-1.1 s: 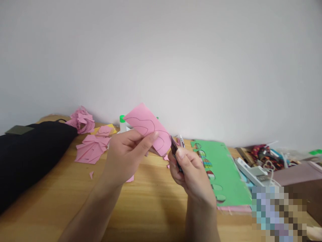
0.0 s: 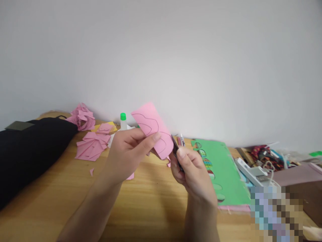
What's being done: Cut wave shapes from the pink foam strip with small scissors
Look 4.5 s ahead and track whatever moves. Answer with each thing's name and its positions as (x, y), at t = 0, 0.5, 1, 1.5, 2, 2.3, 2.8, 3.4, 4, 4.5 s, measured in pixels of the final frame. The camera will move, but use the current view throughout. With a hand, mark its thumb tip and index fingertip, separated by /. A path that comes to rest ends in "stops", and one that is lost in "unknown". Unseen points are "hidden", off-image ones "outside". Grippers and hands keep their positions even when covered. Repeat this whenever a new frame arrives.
pink foam strip with drawn wavy lines: (153, 128) (154, 129) (156, 131) (159, 131) (164, 135) stops
left hand: (156, 135)/(160, 152) (155, 135)/(151, 151) (157, 135)/(154, 151) (157, 139)/(154, 155) (159, 141)/(153, 156) (160, 142)/(155, 156) stops

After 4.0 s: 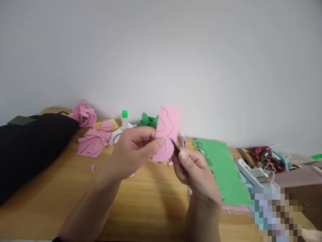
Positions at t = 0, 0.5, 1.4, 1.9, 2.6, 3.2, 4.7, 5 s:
pink foam strip with drawn wavy lines: (167, 133) (166, 134) (166, 131) (166, 133) (169, 136) (170, 139) (169, 145) (168, 144)
small black scissors: (178, 152) (177, 152) (174, 146) (174, 147) (176, 148) (176, 151) (183, 147) (183, 148)
left hand: (161, 140)/(157, 154) (161, 140)/(158, 154) (162, 138)/(155, 148) (161, 137)/(157, 149) (165, 140)/(156, 153) (165, 143)/(158, 154) (171, 154)/(172, 170) (165, 138)/(163, 150)
right hand: (179, 150)/(181, 171) (180, 150)/(182, 170) (177, 145)/(181, 165) (176, 146)/(180, 165) (178, 147)/(181, 167) (178, 150)/(185, 169) (187, 147)/(187, 167) (187, 146)/(187, 166)

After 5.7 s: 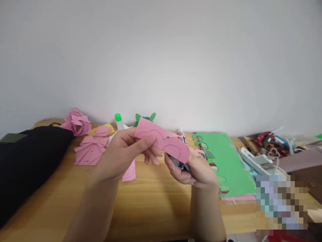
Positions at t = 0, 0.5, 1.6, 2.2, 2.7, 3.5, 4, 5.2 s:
pink foam strip with drawn wavy lines: (162, 140) (166, 139) (164, 139) (163, 140) (163, 141) (166, 144) stops
small black scissors: (178, 163) (176, 158) (174, 153) (174, 155) (174, 156) (176, 159) (175, 158) (178, 161)
left hand: (158, 137)/(156, 151) (162, 141)/(161, 148) (163, 142)/(162, 156) (160, 144)/(159, 158) (161, 145)/(160, 159) (164, 147)/(161, 162) (164, 146)/(160, 161) (162, 150)/(159, 164)
right hand: (175, 144)/(172, 168) (174, 146)/(170, 164) (174, 146)/(173, 164) (175, 147)/(178, 166) (174, 148)/(178, 166) (177, 151)/(176, 167) (176, 151)/(175, 167) (173, 153)/(180, 170)

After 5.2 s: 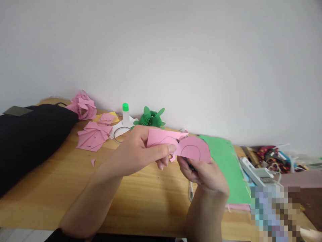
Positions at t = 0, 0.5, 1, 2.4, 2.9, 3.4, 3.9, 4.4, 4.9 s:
pink foam strip with drawn wavy lines: (179, 145) (178, 142) (177, 145) (177, 152) stops
small black scissors: (187, 162) (186, 161) (187, 163) (180, 144) stops
left hand: (173, 148)/(170, 163) (173, 141)/(170, 156) (172, 144)/(168, 159) (173, 146)/(173, 155) (173, 147)/(169, 158) (173, 147)/(169, 158) (172, 147)/(168, 159) (173, 146)/(171, 157) (174, 146)/(173, 155)
right hand: (184, 153)/(187, 172) (183, 150)/(185, 170) (180, 152)/(184, 170) (178, 153)/(183, 170) (183, 151)/(180, 173) (183, 151)/(181, 172) (181, 154)/(182, 172) (182, 152)/(180, 171) (186, 149)/(181, 169)

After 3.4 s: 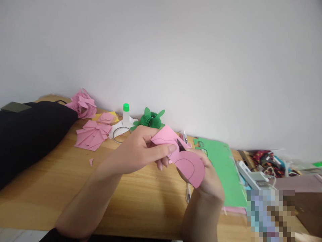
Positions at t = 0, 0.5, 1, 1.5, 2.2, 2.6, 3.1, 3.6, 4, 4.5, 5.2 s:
pink foam strip with drawn wavy lines: (178, 155) (178, 156) (178, 156) (177, 155) (175, 155) (174, 154) (173, 154) (168, 152) (167, 154) (167, 154) (165, 152)
left hand: (173, 149)/(170, 159) (173, 149)/(169, 160) (174, 148)/(172, 158) (175, 147)/(174, 157) (174, 144)/(171, 154) (174, 143)/(171, 153) (174, 141)/(171, 150) (172, 139)/(166, 151) (172, 142)/(164, 154) (171, 142)/(159, 153) (170, 141)/(158, 152)
right hand: (183, 153)/(181, 174) (182, 156)/(181, 174) (182, 154)/(180, 172) (186, 151)/(180, 170) (187, 151)/(187, 171) (187, 151)/(188, 173) (186, 150)/(189, 173) (185, 152)/(187, 173) (184, 152)/(186, 174) (183, 151)/(187, 174) (180, 148)/(184, 168)

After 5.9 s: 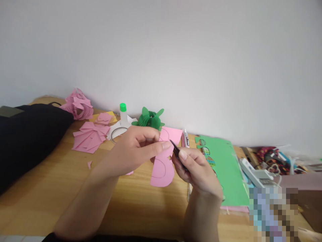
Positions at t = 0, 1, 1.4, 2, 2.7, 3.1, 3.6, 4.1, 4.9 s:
pink foam strip with drawn wavy lines: (165, 157) (163, 158) (164, 157) (164, 157) (167, 158) (169, 160) (169, 161) (171, 161) (178, 163)
small black scissors: (177, 151) (177, 152) (177, 151) (177, 151) (179, 150) (179, 150) (179, 150) (180, 148) (175, 139)
left hand: (169, 143)/(160, 156) (167, 142)/(151, 156) (165, 143)/(148, 155) (167, 143)/(150, 156) (169, 142)/(158, 157) (171, 141)/(161, 158) (172, 143)/(163, 160) (174, 141)/(166, 160) (176, 144)/(172, 165)
right hand: (179, 151)/(184, 172) (179, 151)/(185, 172) (180, 151)/(184, 171) (180, 151)/(183, 171) (181, 149)/(185, 172) (181, 149)/(187, 172) (180, 149)/(187, 172) (181, 148)/(185, 171) (181, 147)/(168, 172)

